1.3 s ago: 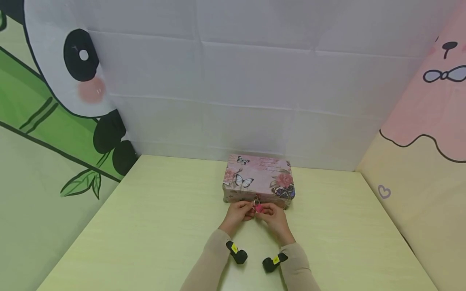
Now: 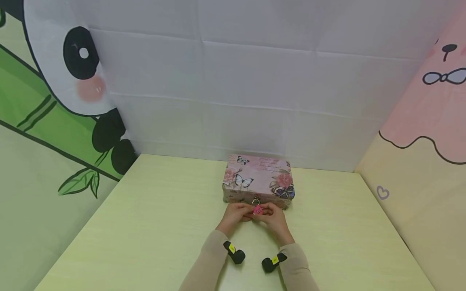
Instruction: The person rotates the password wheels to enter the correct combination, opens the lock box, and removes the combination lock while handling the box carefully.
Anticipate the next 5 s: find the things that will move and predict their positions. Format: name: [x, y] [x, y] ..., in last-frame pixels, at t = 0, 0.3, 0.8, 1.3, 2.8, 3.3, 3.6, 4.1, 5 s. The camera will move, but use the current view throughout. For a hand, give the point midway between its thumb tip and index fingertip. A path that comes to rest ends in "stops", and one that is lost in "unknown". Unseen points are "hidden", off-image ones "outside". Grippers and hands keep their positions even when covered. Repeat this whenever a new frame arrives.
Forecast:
right hand: [249, 211] [250, 209] [254, 203] [250, 202] [253, 202] [253, 203] [253, 203] [255, 203] [258, 206]

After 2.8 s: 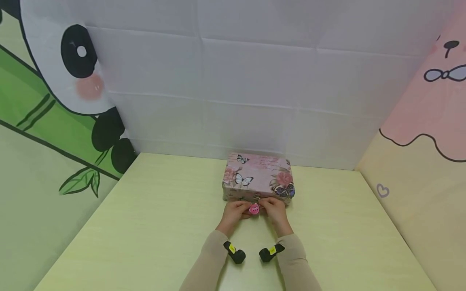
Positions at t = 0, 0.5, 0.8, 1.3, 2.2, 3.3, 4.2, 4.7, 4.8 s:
pink combination padlock: [254, 209] [253, 207] [253, 206] [255, 206] [258, 209] [275, 223] [288, 235] [296, 243] [297, 245]
left hand: [245, 204] [244, 201] [244, 201] [245, 203] [248, 207] [266, 220] [280, 232] [286, 241] [287, 243]
right hand: [253, 201] [253, 202] [253, 201] [255, 201] [258, 205] [272, 215] [284, 226] [290, 234] [291, 235]

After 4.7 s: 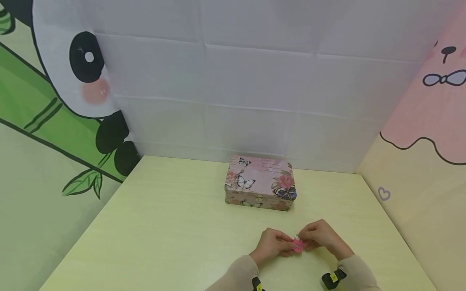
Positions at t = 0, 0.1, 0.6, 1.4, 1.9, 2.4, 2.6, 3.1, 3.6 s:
pink combination padlock: [298, 245] [299, 247] [303, 253] [303, 256] stops
left hand: [288, 244] [289, 245] [292, 252] [294, 256] stops
right hand: [292, 236] [293, 237] [296, 243] [296, 246] [295, 247] stops

